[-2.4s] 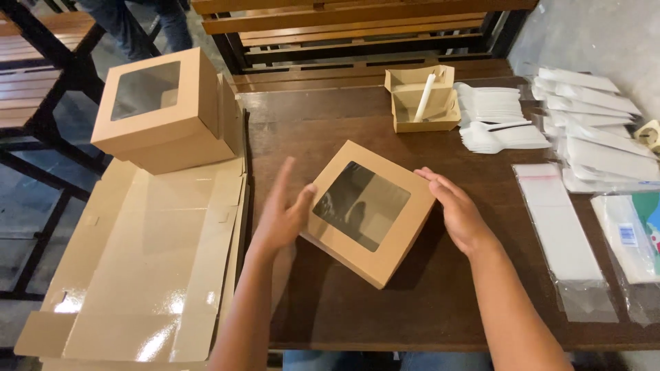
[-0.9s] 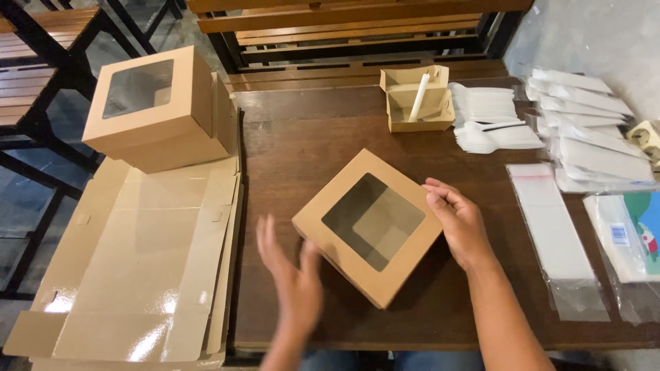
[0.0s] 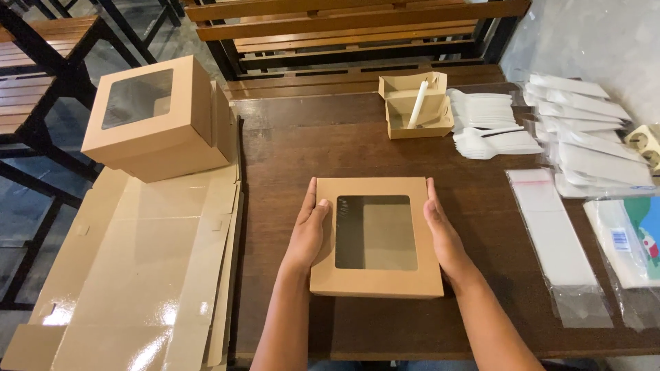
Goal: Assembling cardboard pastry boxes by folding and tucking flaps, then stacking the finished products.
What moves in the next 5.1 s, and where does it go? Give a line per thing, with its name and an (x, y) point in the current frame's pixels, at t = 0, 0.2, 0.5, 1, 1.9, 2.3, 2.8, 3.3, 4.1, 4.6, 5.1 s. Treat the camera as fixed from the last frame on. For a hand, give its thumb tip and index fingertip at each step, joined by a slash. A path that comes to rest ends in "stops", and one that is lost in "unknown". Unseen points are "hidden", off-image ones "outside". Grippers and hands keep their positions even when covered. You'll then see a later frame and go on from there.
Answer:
kraft pastry box with window: (375, 236) (373, 231) (373, 225) (367, 215) (367, 214) (365, 220) (363, 212) (365, 217) (361, 214) (366, 215) (366, 198)
left hand: (323, 203)/(312, 176) (318, 202)/(307, 179) (315, 203)/(298, 180) (304, 211)/(300, 162) (347, 254)/(300, 224) (359, 281)/(309, 251) (310, 192)/(304, 182) (303, 199)/(303, 193) (288, 200)/(296, 192) (292, 211)/(299, 202) (314, 227)/(308, 211)
right hand: (429, 202)/(431, 181) (434, 225)/(429, 198) (437, 247)/(437, 220) (440, 200)/(424, 188) (422, 224)/(424, 198) (430, 221)/(427, 201) (429, 193)/(419, 179) (426, 194)/(412, 181) (440, 209)/(436, 195) (435, 212)/(450, 189) (423, 219)/(430, 194)

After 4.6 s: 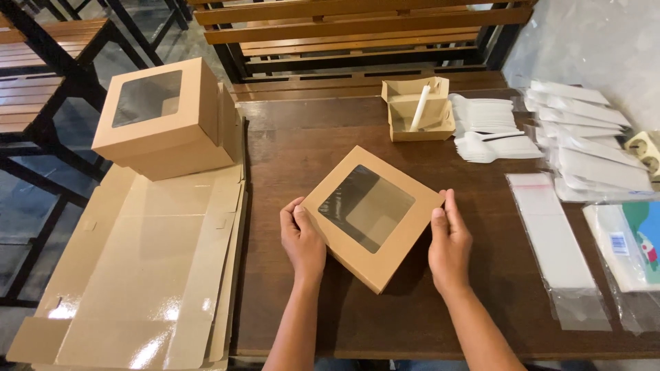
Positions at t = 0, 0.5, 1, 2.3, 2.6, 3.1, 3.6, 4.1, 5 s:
kraft pastry box with window: (368, 215) (368, 199) (382, 223) (374, 220) (378, 228) (384, 226) (380, 226) (386, 237) (372, 228)
left hand: (295, 211)/(302, 203) (317, 226)/(311, 211) (328, 279)/(335, 260) (325, 256)/(313, 234) (334, 241)/(305, 214) (325, 223)/(314, 206) (330, 234)/(307, 215) (321, 208)/(309, 190) (317, 250)/(308, 230)
right hand: (435, 213)/(451, 192) (424, 220)/(431, 197) (452, 205)/(446, 199) (436, 232)/(437, 211) (434, 248)/(435, 217) (325, 300)/(352, 234) (368, 287)/(402, 230) (439, 256)/(422, 220) (412, 290)/(427, 245)

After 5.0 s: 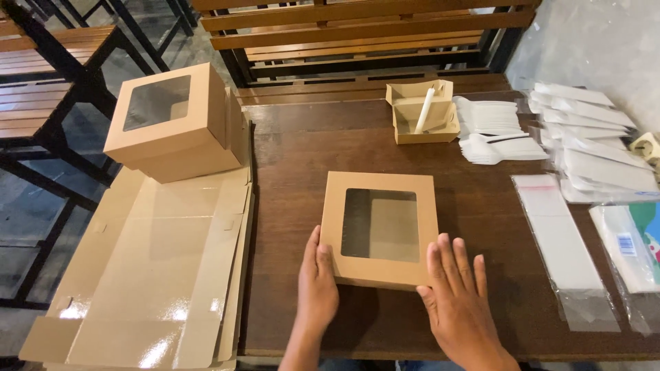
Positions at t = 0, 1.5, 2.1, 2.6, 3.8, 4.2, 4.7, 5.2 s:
kraft pastry box with window: (379, 229) (389, 222) (399, 228) (384, 237) (397, 233) (403, 235) (377, 245) (327, 154)
left hand: (324, 250)/(315, 231) (317, 199)/(292, 180) (340, 231)/(342, 213) (337, 272)/(319, 250) (342, 214)/(336, 196) (356, 258)/(354, 231) (322, 272)/(310, 244) (286, 170)/(276, 159)
right hand: (419, 290)/(434, 245) (365, 298)/(368, 268) (433, 304)/(440, 269) (412, 305)/(436, 263) (414, 323)/(404, 302) (467, 290)/(475, 261) (437, 301)/(443, 265) (408, 301)/(399, 282)

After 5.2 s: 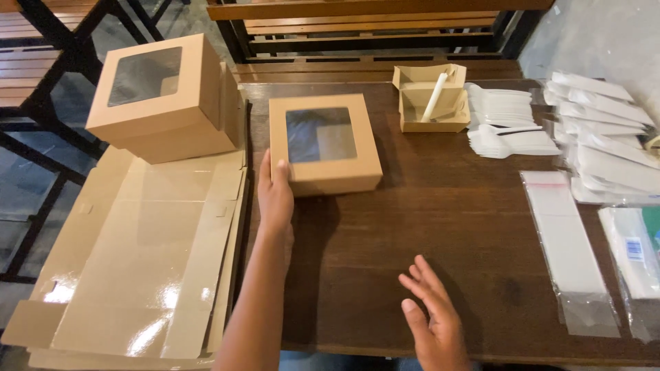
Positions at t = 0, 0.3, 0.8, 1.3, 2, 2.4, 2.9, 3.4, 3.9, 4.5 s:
kraft pastry box with window: (324, 143) (336, 111) (343, 91) (337, 98) stops
stack of kraft window boxes: (165, 98) (165, 98) (165, 98) (165, 98) (165, 98) (164, 98) (164, 93) (257, 35) (341, 44) (342, 50)
left hand: (279, 159)/(270, 146) (287, 127)/(293, 129) (298, 106)/(302, 112) (296, 111)/(285, 109) (55, 132)/(70, 146) (75, 123)/(98, 124) (97, 113)/(119, 114) (193, 48)/(223, 45) (281, 43)/(301, 53) (291, 35)/(289, 52)
right hand: (404, 301)/(395, 280) (402, 301)/(389, 287) (402, 301)/(388, 291) (401, 300)/(388, 288) (325, 248)/(318, 226) (213, 105)/(235, 99) (195, 99)/(218, 98) (311, 30)/(318, 26) (398, 46)/(406, 59) (394, 48)/(408, 69)

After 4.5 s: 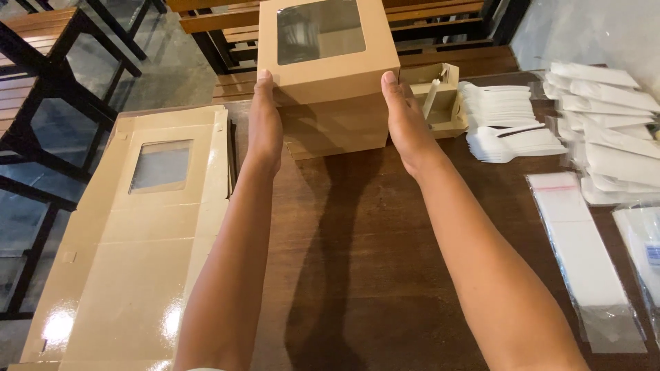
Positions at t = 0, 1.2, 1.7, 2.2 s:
left hand: (269, 61)/(271, 72) (162, 193)/(127, 176) (96, 310)/(14, 327) (78, 313)/(11, 333)
right hand: (385, 66)/(402, 81) (398, 233)/(405, 185) (422, 303)/(422, 267) (423, 303)/(421, 267)

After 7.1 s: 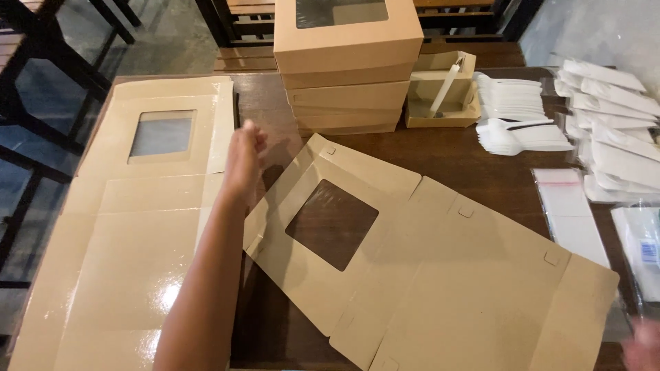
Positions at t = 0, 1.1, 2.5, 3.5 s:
kraft pastry box with window: (348, 116) (329, 117) (129, 159) (146, 171)
stack of kraft window boxes: (346, 43) (330, 43) (63, 92) (99, 127)
flat cardboard box blank with window: (423, 263) (423, 263) (423, 263) (416, 277)
left hand: (247, 115)/(260, 124) (250, 58)/(279, 65) outside/(43, 137) outside
right hand: (622, 291)/(577, 250) (388, 40)/(391, 67) (151, 123)/(183, 110) (541, 258)/(547, 230)

